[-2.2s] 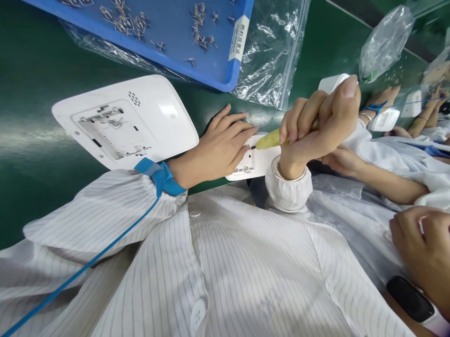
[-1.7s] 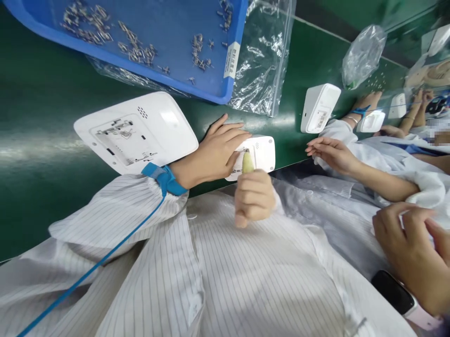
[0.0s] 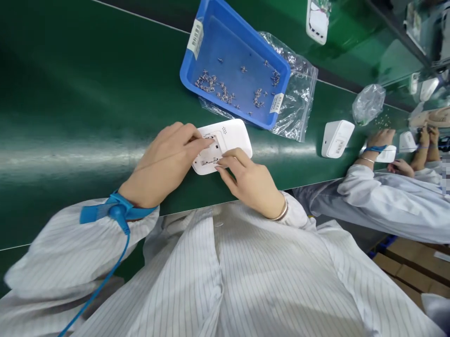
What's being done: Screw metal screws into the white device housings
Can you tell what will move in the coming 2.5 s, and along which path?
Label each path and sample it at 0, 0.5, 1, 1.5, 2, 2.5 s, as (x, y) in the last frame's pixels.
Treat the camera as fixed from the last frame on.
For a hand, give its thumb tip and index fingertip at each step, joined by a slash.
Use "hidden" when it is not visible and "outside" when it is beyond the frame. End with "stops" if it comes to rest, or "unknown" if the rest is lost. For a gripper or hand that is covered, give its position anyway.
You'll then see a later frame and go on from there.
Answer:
left hand: (202, 150)/(211, 143) (185, 145)/(207, 147) (209, 140)/(208, 137) (213, 142)/(213, 136) (215, 140)/(217, 124) (215, 140)/(222, 120)
right hand: (221, 171)/(220, 163) (218, 174)/(210, 162) (223, 176)/(210, 164) (222, 176)/(209, 166) (221, 177)/(209, 168) unknown

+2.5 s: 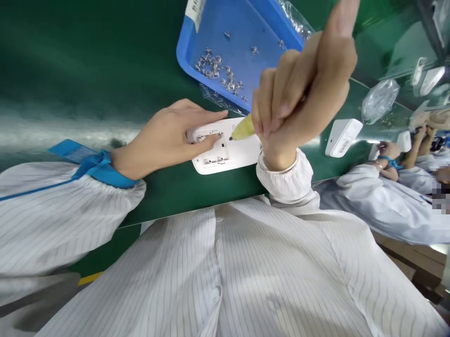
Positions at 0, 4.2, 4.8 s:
white device housing: (343, 138) (343, 138) (324, 150)

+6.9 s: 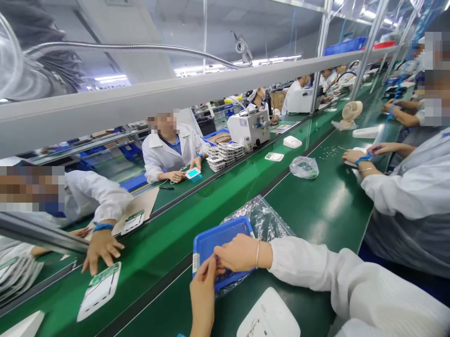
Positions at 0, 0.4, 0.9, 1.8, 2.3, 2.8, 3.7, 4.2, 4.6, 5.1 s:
blue plastic tray: (224, 253) (224, 253) (224, 253) (229, 250) (201, 224) (198, 221) (228, 251) (225, 247) stops
left hand: (214, 259)/(215, 255) (221, 258)/(220, 255) (216, 259)/(217, 259) (196, 275)/(197, 272) (176, 240)/(178, 236) (170, 232)/(172, 232) (217, 265)/(217, 266) (228, 248)/(228, 255) stops
right hand: (220, 263)/(221, 256) (219, 262)/(222, 255) (219, 264)/(222, 254) (255, 241)/(258, 229) (222, 212)/(224, 206) unknown

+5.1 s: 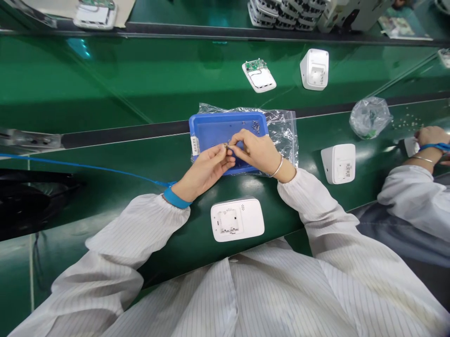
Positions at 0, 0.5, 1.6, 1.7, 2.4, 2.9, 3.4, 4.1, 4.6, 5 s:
yellow screwdriver: hidden hidden (245, 160) (247, 159) (248, 151) (249, 152) (247, 156) hidden hidden hidden
left hand: (228, 146)/(230, 151) (230, 150)/(228, 154) (226, 150)/(226, 150) (227, 150)/(228, 150) (226, 151)/(229, 151) (228, 153)/(229, 157) (227, 153)/(228, 161) (223, 152)/(224, 156) (229, 174)/(234, 164) (246, 200)/(245, 200)
right hand: (229, 146)/(232, 143) (231, 151)/(233, 149) (231, 154)/(232, 152) (232, 153)/(233, 150) (232, 148)/(232, 146) (235, 148)/(235, 144) (234, 149)/(234, 148) (234, 145)/(229, 143) (238, 170)/(235, 173) (249, 203)/(245, 205)

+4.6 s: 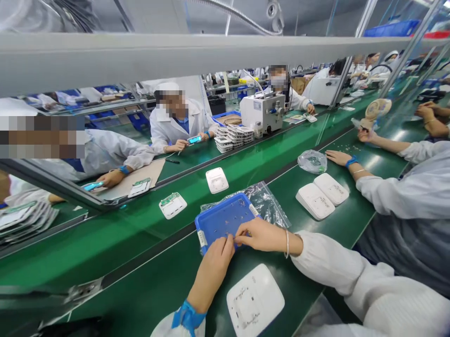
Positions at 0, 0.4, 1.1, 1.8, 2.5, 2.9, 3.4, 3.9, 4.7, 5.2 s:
yellow screwdriver: hidden hidden hidden hidden (259, 276) (236, 285) (241, 280) (235, 291) hidden hidden
white device housing: (255, 301) (255, 301) (255, 292) (258, 293) (254, 295) (249, 300) (247, 299) (248, 298) (182, 237) (179, 197)
left hand: (231, 248)/(233, 238) (249, 265)/(250, 267) (250, 301)/(248, 301) (251, 290)/(253, 287) (252, 290)/(255, 268) (251, 290)/(255, 269) (252, 291)/(256, 270) (251, 288)/(256, 270) (204, 241)/(150, 241) (196, 201)/(164, 202)
right hand: (235, 240)/(234, 244) (253, 265)/(252, 270) (267, 331)/(261, 322) (274, 336)/(261, 331) (247, 247)/(263, 276) (233, 245)/(248, 259) (238, 238)/(252, 253) (240, 297)/(256, 305) (235, 228)/(238, 224) (245, 229)/(248, 230)

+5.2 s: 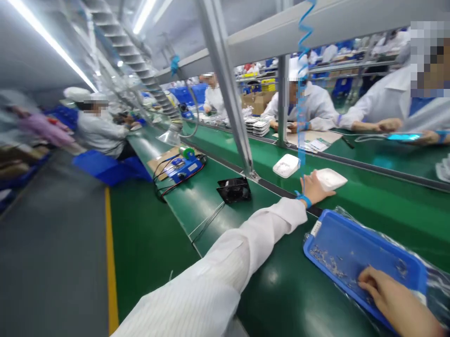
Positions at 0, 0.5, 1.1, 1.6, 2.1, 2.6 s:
white device housing: (330, 179) (306, 173) (306, 173) hidden hidden hidden
left hand: (337, 195)/(315, 171) (338, 230)/(325, 201) (371, 297)/(358, 298) unknown
right hand: (361, 283)/(361, 288) (351, 273)/(351, 281) (359, 307)/(349, 298) outside/(367, 324) (358, 330)/outside outside

